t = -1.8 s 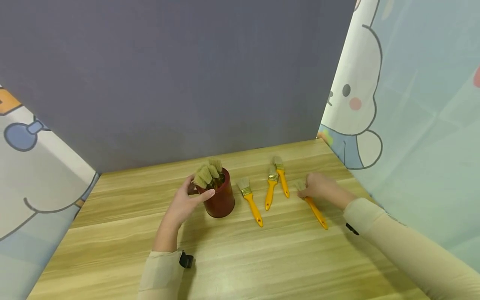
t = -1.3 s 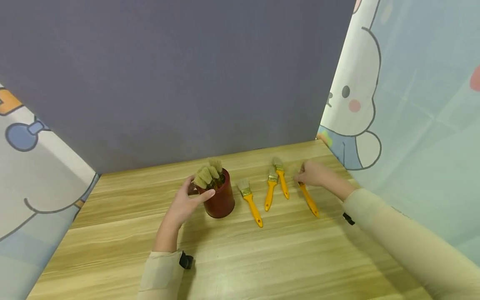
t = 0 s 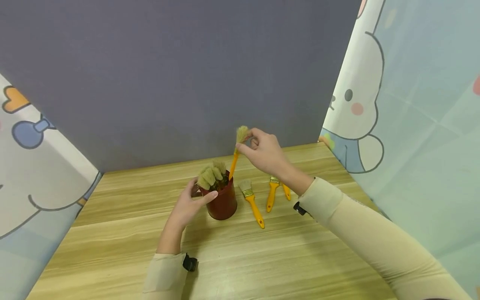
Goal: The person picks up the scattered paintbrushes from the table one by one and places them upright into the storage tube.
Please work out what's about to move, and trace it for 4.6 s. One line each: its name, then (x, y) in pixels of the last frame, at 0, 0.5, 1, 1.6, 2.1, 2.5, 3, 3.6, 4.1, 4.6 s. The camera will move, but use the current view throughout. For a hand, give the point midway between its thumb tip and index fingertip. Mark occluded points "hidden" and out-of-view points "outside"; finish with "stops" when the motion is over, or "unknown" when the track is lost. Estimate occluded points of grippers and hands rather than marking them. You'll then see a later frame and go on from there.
yellow-handled paintbrush: (236, 154) (231, 167) (224, 181) hidden hidden hidden hidden hidden hidden hidden
yellow-handled paintbrush: (286, 188) (286, 188) (286, 188) (286, 188) (286, 188) (287, 180) (285, 181) (303, 182) (305, 179) (283, 155)
right hand: (237, 142) (232, 157) (226, 177) (232, 171) (275, 167) (286, 170) (283, 173) (298, 179) (296, 174) (275, 146)

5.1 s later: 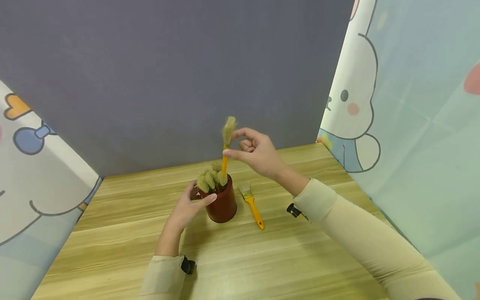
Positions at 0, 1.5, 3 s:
right hand: (226, 148) (285, 162) (296, 194)

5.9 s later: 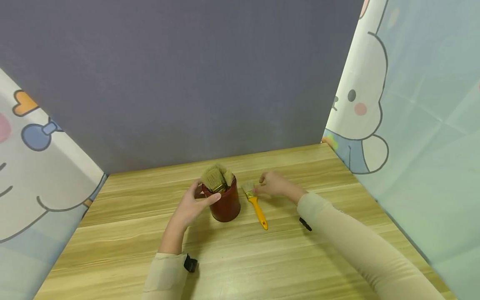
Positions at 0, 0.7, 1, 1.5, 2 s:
yellow-handled paintbrush: (255, 205) (263, 204) (274, 203) (296, 204) (284, 202)
right hand: (256, 190) (254, 200) (262, 203) (283, 205) (278, 210)

